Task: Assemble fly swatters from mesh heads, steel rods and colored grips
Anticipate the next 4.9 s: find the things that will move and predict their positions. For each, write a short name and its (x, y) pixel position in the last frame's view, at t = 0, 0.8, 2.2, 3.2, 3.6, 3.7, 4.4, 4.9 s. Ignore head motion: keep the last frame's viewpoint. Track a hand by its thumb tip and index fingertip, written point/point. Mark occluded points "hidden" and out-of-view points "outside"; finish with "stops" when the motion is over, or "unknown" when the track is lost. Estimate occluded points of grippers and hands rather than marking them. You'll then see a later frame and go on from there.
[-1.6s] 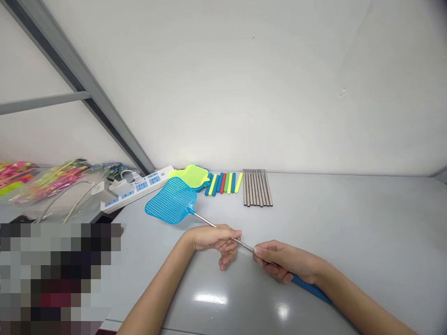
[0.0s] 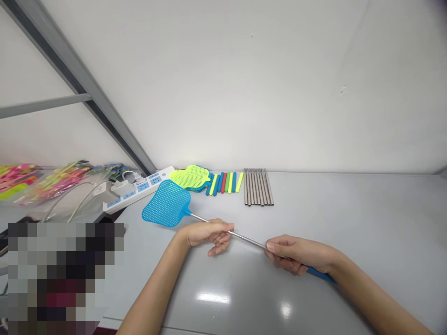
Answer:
left hand: (234, 226)/(221, 242) (232, 222)/(219, 237) (251, 231)/(261, 258) (256, 236)/(270, 265) (256, 237)/(268, 270) (257, 238)/(269, 271) (255, 236)/(266, 270) (252, 242)/(249, 282)
right hand: (269, 246)/(277, 261) (279, 242)/(289, 257) (277, 250)/(274, 259) (270, 249)/(275, 269) (268, 253)/(274, 270) (267, 255)/(277, 270) (268, 254)/(278, 270) (267, 260)/(279, 275)

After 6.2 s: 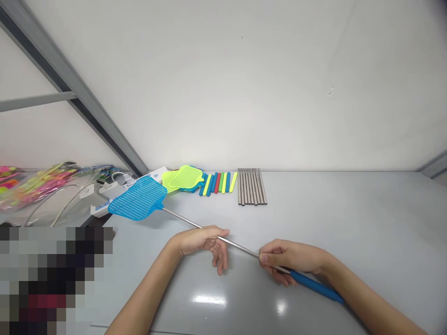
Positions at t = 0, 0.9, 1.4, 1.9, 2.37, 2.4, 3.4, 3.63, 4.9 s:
blue fly swatter with telescopic steel rod: (226, 241) (227, 241) (230, 238) (230, 228) (231, 223) (231, 222) (210, 223) (204, 229) (192, 233)
left hand: (231, 230)/(228, 272) (224, 229)/(220, 267) (225, 225)/(223, 259) (222, 217)/(223, 245) (222, 210)/(221, 231) (222, 210)/(221, 231) (234, 217)/(230, 238) (241, 222)/(237, 244) (254, 232)/(241, 255)
right hand: (262, 260)/(274, 273) (263, 261)/(276, 274) (264, 254)/(272, 272) (277, 237)/(259, 235) (281, 244)/(264, 223) (281, 243)/(264, 223) (269, 226)/(269, 226) (266, 229)/(270, 230) (257, 236)/(267, 244)

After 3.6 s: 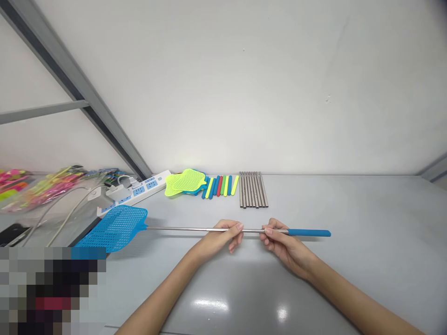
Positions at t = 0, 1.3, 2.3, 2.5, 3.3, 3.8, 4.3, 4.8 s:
blue fly swatter with telescopic steel rod: (207, 230) (195, 234) (197, 231) (197, 230) (199, 231) (195, 233) (207, 233) (208, 228)
left hand: (242, 224)/(239, 245) (255, 233)/(243, 256) (253, 233)/(238, 249) (252, 233)/(238, 248) (249, 232)/(235, 247) (251, 232)/(237, 251) (254, 234)/(237, 247) (245, 228)/(228, 241)
right hand: (267, 230)/(271, 232) (258, 237)/(268, 245) (261, 235)/(273, 247) (261, 235)/(274, 245) (264, 234)/(279, 245) (264, 229)/(266, 253) (262, 235)/(277, 252) (268, 231)/(284, 248)

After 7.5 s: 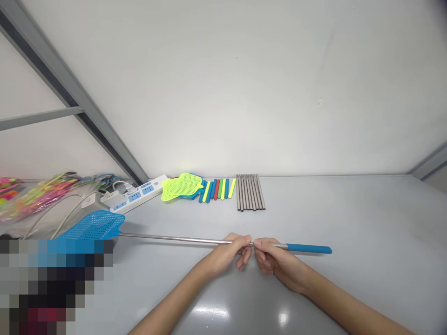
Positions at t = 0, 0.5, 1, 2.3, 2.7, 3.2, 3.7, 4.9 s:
left hand: (251, 236)/(247, 267) (252, 237)/(245, 271) (252, 238)/(246, 272) (253, 242)/(238, 262) (251, 241)/(238, 263) (251, 241)/(236, 263) (250, 241)/(235, 261) (244, 235)/(231, 258)
right hand: (258, 240)/(268, 260) (258, 241)/(270, 258) (259, 242)/(272, 257) (259, 246)/(271, 259) (260, 244)/(270, 259) (259, 245)/(273, 259) (261, 243)/(275, 256) (267, 235)/(281, 249)

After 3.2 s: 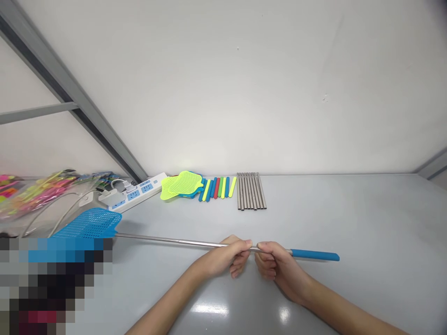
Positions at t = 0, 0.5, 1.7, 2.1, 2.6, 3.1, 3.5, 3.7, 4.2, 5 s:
blue fly swatter with telescopic steel rod: (193, 243) (193, 243) (193, 240) (201, 237) (241, 197) (224, 211) (215, 216) (210, 219) (219, 225) (209, 218)
left hand: (252, 242)/(237, 264) (251, 241)/(235, 263) (245, 235)/(231, 260) (248, 229)/(238, 257) (271, 238)/(268, 252) (269, 226)/(274, 220) (268, 231)/(270, 230) (269, 233)/(266, 236) (262, 227)/(252, 242) (252, 219)/(240, 234)
right hand: (260, 246)/(274, 260) (262, 244)/(276, 257) (268, 236)/(283, 250) (272, 229)/(288, 244) (292, 209)/(302, 229) (281, 216)/(291, 235) (274, 222)/(281, 243) (272, 224)/(281, 246) (270, 234)/(285, 255) (274, 229)/(292, 248)

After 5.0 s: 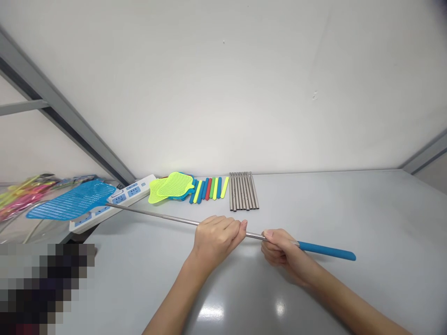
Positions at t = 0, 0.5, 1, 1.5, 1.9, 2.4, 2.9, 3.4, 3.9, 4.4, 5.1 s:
blue fly swatter with telescopic steel rod: (197, 223) (198, 222) (200, 221) (200, 220) (200, 221) (200, 220) (198, 218) (187, 221) (189, 225) (185, 226) (174, 226)
left hand: (242, 222)/(231, 238) (236, 218)/(224, 235) (227, 215)/(217, 233) (223, 213)/(213, 232) (221, 213)/(211, 232) (218, 212)/(208, 231) (216, 211)/(207, 230) (232, 218)/(228, 230) (257, 236)/(257, 232) (255, 235)/(263, 230) (260, 237)/(243, 240)
right hand: (265, 232)/(283, 250) (267, 228)/(286, 246) (272, 223)/(290, 240) (273, 222)/(291, 237) (273, 221)/(292, 237) (276, 221)/(295, 235) (274, 219)/(292, 235) (272, 221)/(287, 240) (266, 226)/(278, 247) (267, 228)/(277, 247) (267, 230)/(285, 244)

